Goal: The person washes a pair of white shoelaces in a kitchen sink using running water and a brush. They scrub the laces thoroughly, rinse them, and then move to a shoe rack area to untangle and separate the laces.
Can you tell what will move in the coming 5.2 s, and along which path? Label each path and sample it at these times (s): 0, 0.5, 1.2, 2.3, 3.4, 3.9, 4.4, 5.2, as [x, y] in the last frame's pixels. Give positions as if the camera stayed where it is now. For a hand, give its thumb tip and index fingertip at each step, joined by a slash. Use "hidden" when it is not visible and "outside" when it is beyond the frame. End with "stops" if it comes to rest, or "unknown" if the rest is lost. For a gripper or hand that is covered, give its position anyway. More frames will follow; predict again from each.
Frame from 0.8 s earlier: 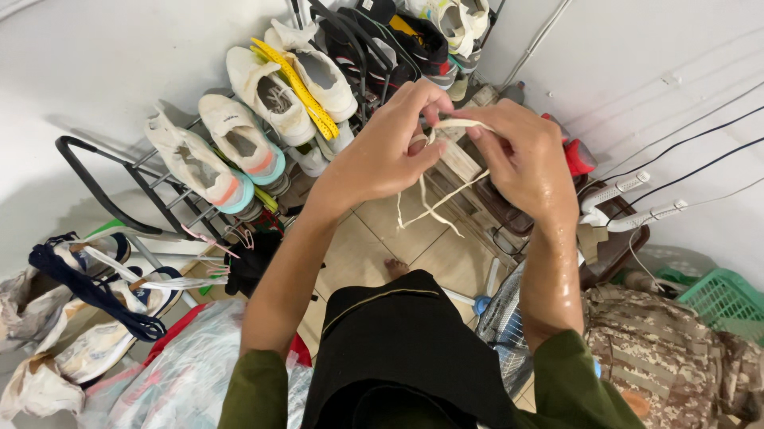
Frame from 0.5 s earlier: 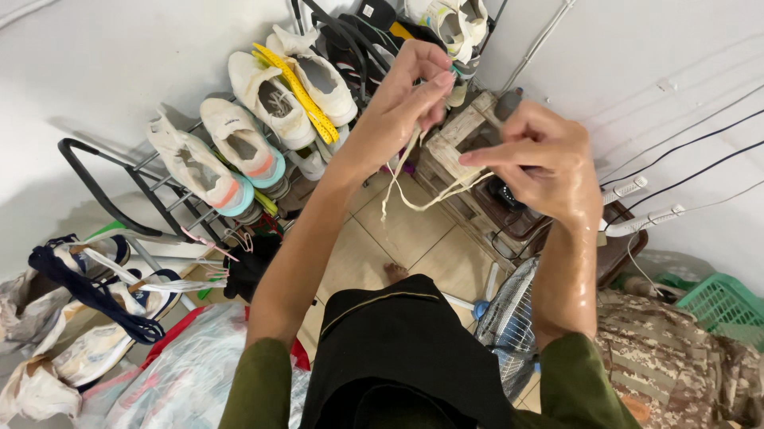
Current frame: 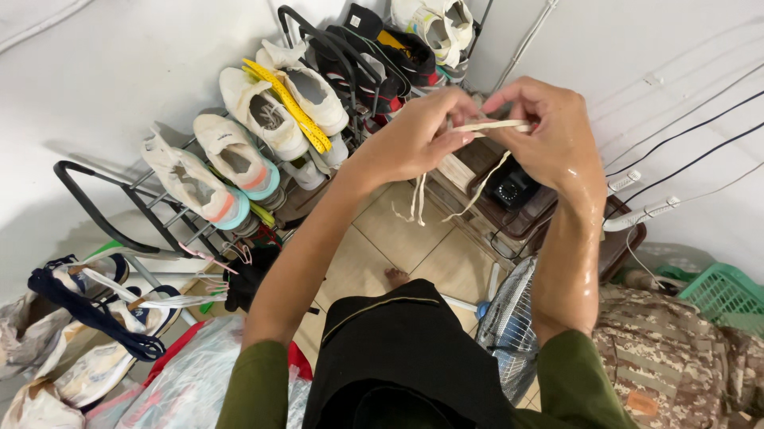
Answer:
pair of white shoelaces: [477, 127] [480, 139] [445, 134] [467, 144] [466, 193] [465, 161] [472, 123] [430, 144]
left hand: [473, 150]/[474, 126] [429, 136]/[416, 166] [397, 116]/[377, 150] [399, 171]/[393, 185] [450, 179]/[451, 204] [451, 141]/[437, 174] [382, 125]/[368, 163] [309, 206]/[320, 217]
right hand: [481, 129]/[497, 119] [535, 148]/[532, 134] [493, 153]/[492, 149] [522, 142]/[527, 146] [496, 201]/[496, 189] [451, 153]/[458, 132] [502, 133]/[504, 151] [453, 140]/[479, 151]

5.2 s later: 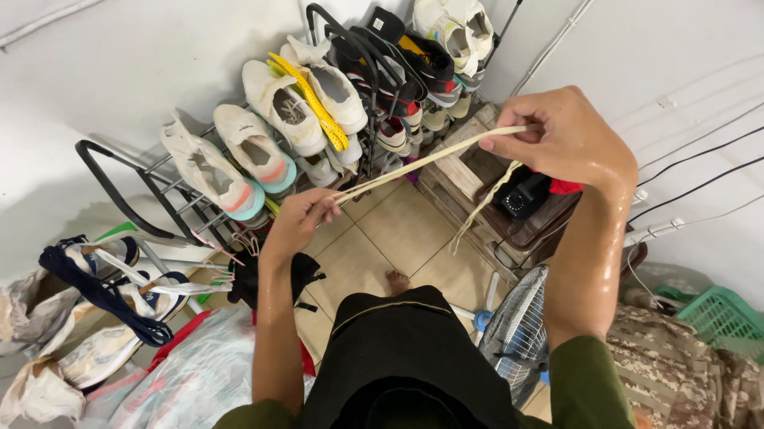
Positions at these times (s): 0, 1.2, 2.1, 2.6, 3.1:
pair of white shoelaces: [460, 148] [483, 94] [423, 122] [319, 105] [201, 138]
left hand: [331, 201]/[341, 213] [410, 225]/[393, 175] [385, 142]/[363, 160] [326, 102]/[316, 105] [173, 151]/[177, 149]
right hand: [486, 145]/[511, 158] [495, 0]/[531, 23] [492, 76]/[503, 106] [334, 105]/[318, 103] [247, 138]/[266, 143]

